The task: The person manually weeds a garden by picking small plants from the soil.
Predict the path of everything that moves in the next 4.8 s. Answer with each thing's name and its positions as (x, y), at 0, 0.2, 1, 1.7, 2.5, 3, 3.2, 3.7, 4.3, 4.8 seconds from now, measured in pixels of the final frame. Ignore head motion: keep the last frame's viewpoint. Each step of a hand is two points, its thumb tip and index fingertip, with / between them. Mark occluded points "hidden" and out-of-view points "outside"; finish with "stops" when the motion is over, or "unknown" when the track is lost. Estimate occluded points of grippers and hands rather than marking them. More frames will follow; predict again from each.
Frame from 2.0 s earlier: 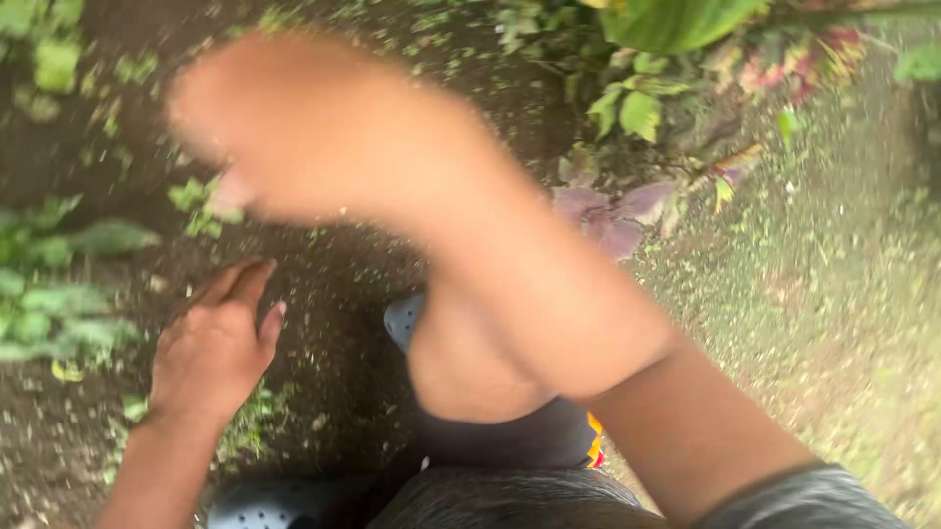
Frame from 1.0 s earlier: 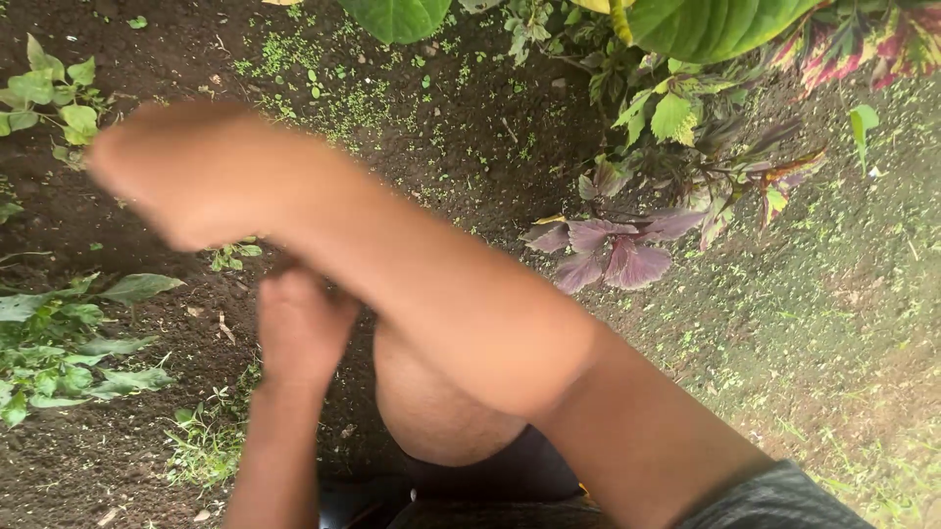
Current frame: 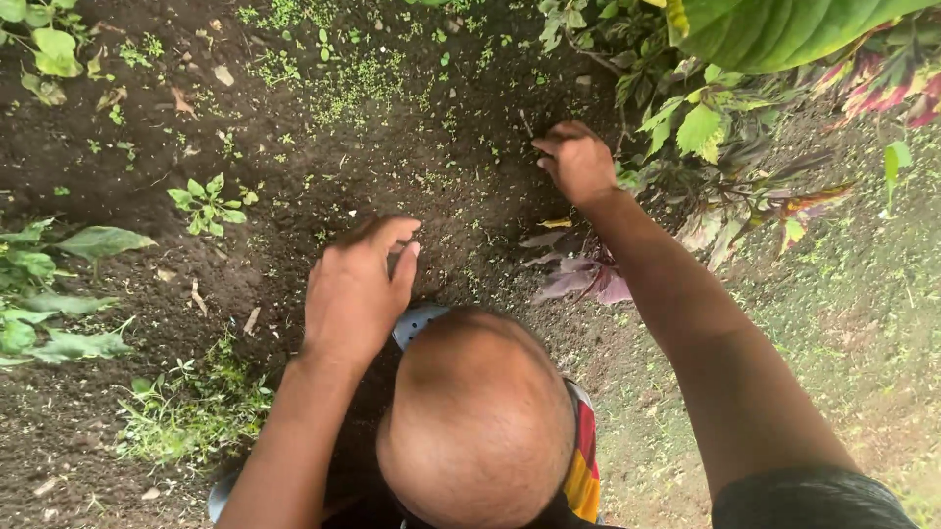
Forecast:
left hand: (412, 247)/(412, 223) (422, 256)/(421, 232) (429, 267)/(426, 240) (426, 270)/(423, 246) (414, 279)/(411, 258) (407, 282)/(402, 260) (407, 282)/(402, 260) (405, 285)/(400, 263) stops
right hand: (543, 164)/(533, 143) (545, 162)/(534, 152) (547, 144)/(553, 127) (535, 130)/(537, 127) (502, 142)/(499, 144) (512, 126)/(511, 136) (524, 139)/(520, 140) (521, 139)/(507, 141) (493, 132)/(485, 135) (492, 166)/(488, 158)

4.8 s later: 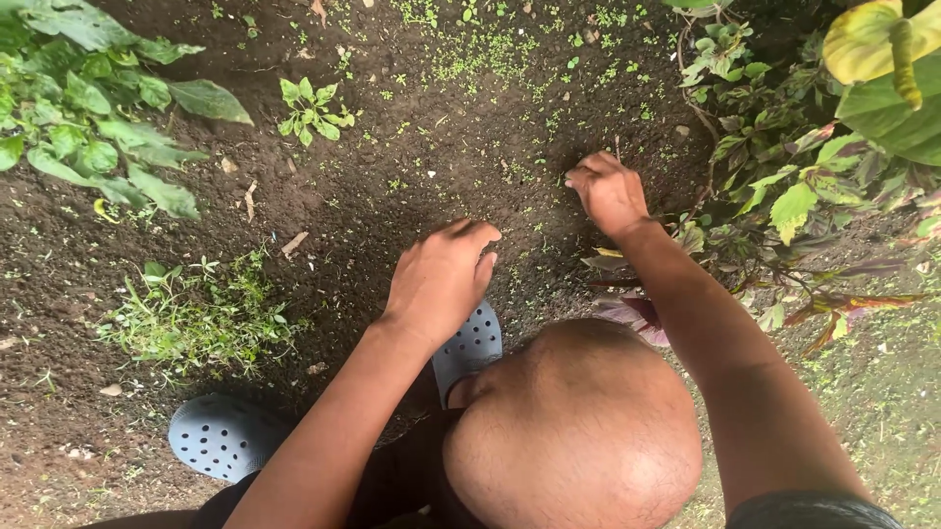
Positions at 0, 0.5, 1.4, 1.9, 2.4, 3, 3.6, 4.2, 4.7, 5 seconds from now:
left hand: (491, 259)/(491, 239) (479, 258)/(481, 238) (404, 246)/(409, 230) (259, 253)/(227, 226) (435, 229)/(436, 204) (477, 215)/(486, 200) (476, 219)/(476, 209) (470, 217)/(467, 211) stops
right hand: (573, 182)/(570, 174) (564, 176)/(557, 171) (426, 229)/(420, 230) (549, 157)/(544, 148) (546, 153)/(545, 146) (497, 203)/(489, 207) (532, 142)/(536, 133) (571, 83)/(575, 62) (632, 79)/(635, 71) (643, 76)/(639, 68)

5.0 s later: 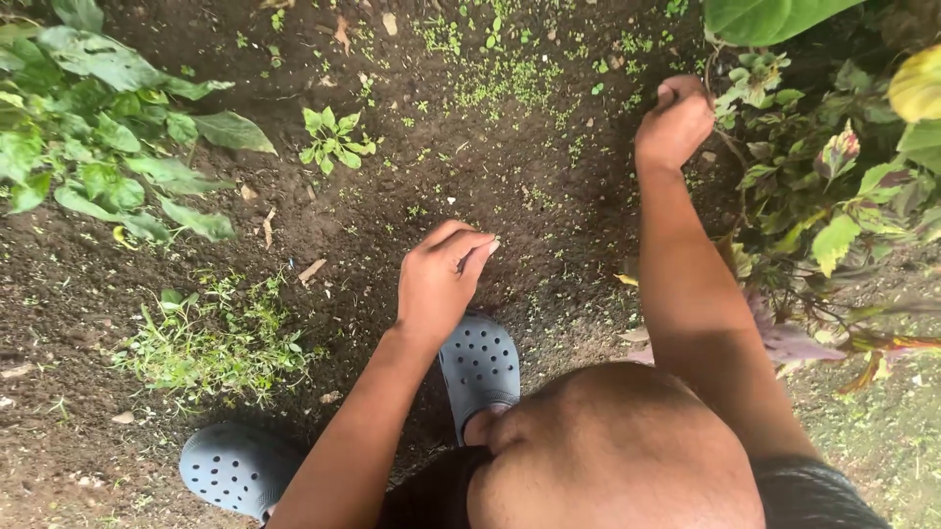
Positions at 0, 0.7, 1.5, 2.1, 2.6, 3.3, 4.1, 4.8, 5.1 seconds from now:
tiny green weed sprig: (497, 240) (490, 239) (422, 238) hidden hidden hidden hidden hidden hidden
left hand: (490, 244)/(489, 238) (485, 244)/(482, 237) (414, 246)/(412, 229) (242, 309)/(233, 293) (357, 261)/(360, 249) (364, 266)/(367, 253) (371, 240)/(372, 229) (265, 290)/(244, 277) (338, 258)/(327, 247)
right hand: (667, 98)/(663, 89) (604, 86)/(600, 81) (436, 235)/(428, 232) (420, 114)/(414, 92) (407, 127)/(398, 118) (428, 148)/(417, 147) (391, 206)/(386, 205) (410, 164)/(403, 156) (434, 140)/(434, 141)

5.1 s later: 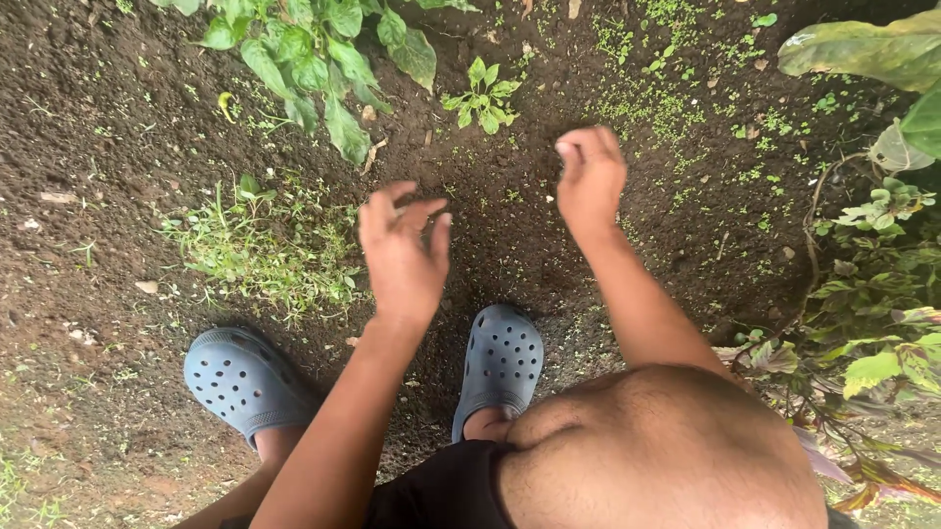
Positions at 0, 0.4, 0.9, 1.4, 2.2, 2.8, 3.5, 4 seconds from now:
left hand: (443, 219)/(438, 205) (489, 247)/(495, 230) (476, 239)/(479, 223) (471, 243)/(475, 226) (453, 235)/(460, 219) (386, 233)/(388, 214) (357, 232)/(360, 213) (355, 258)/(333, 261)
right hand: (563, 141)/(564, 143) (565, 160)/(563, 143) (553, 181)/(555, 181) (520, 199)/(512, 194) (530, 193)/(526, 188) (449, 202)/(448, 178) (383, 260)/(380, 262) (462, 263)/(468, 250)

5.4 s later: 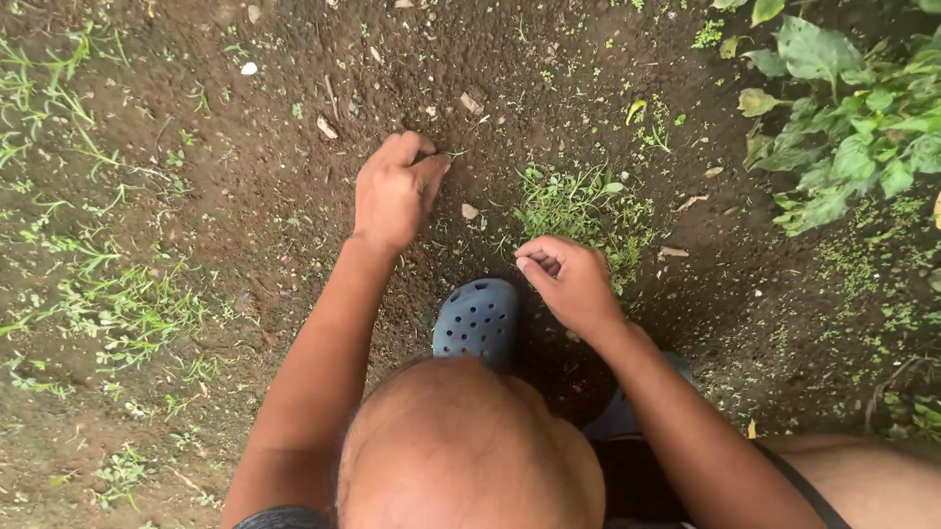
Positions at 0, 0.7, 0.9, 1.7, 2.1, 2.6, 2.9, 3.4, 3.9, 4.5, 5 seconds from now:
small thin green weed sprigs: (454, 156) (532, 247) (534, 250) (526, 254) (542, 243) (512, 252) (510, 251) (523, 239) (506, 246) hidden hidden
left hand: (441, 167)/(445, 164) (505, 239)/(512, 230) (449, 223)/(468, 204) (447, 234)/(450, 226) (512, 238)/(518, 232) (429, 249)/(436, 244) (433, 254)/(444, 245) (496, 242)/(504, 231) (421, 252)/(418, 248) (443, 261)/(427, 268) (291, 325)/(284, 325)
right hand: (522, 262)/(519, 256) (543, 252)/(542, 246) (544, 257)/(541, 249) (530, 260)/(527, 252) (553, 243)/(551, 233) (515, 257)/(514, 251) (511, 257)/(511, 251) (532, 242)/(531, 233) (508, 253)/(507, 247) (477, 286)/(492, 286) (372, 303)/(347, 288)

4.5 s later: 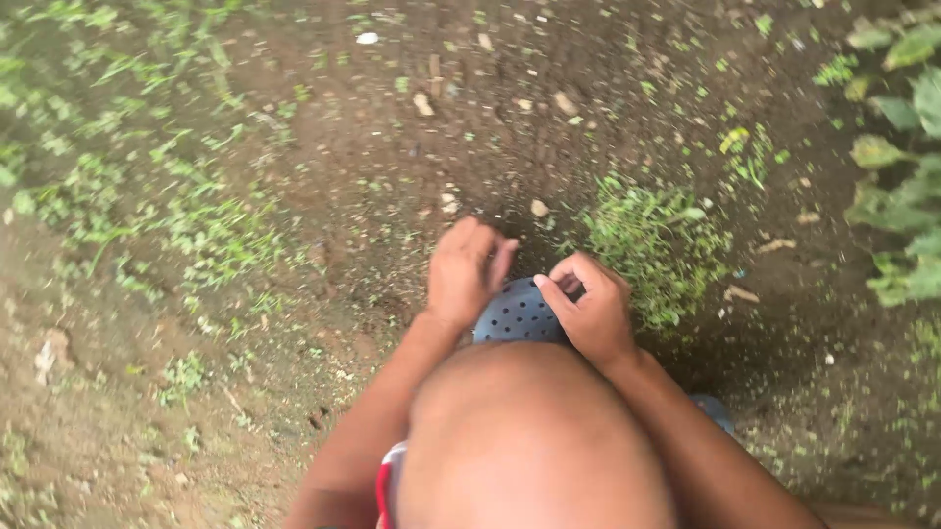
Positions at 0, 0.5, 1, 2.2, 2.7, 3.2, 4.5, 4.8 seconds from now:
left hand: (512, 246)/(495, 249) (358, 276)/(353, 275) (370, 321)/(356, 318) (282, 346)/(271, 345) (265, 233)/(232, 206) (249, 211)/(252, 204) (258, 215)/(241, 199) (253, 215)/(251, 204)
right hand: (540, 277)/(555, 281) (437, 271)/(418, 252) (415, 321)/(421, 311) (440, 344)/(455, 337) (368, 304)/(357, 289) (332, 280)/(323, 265) (327, 299)/(320, 288) (322, 299)/(315, 288)

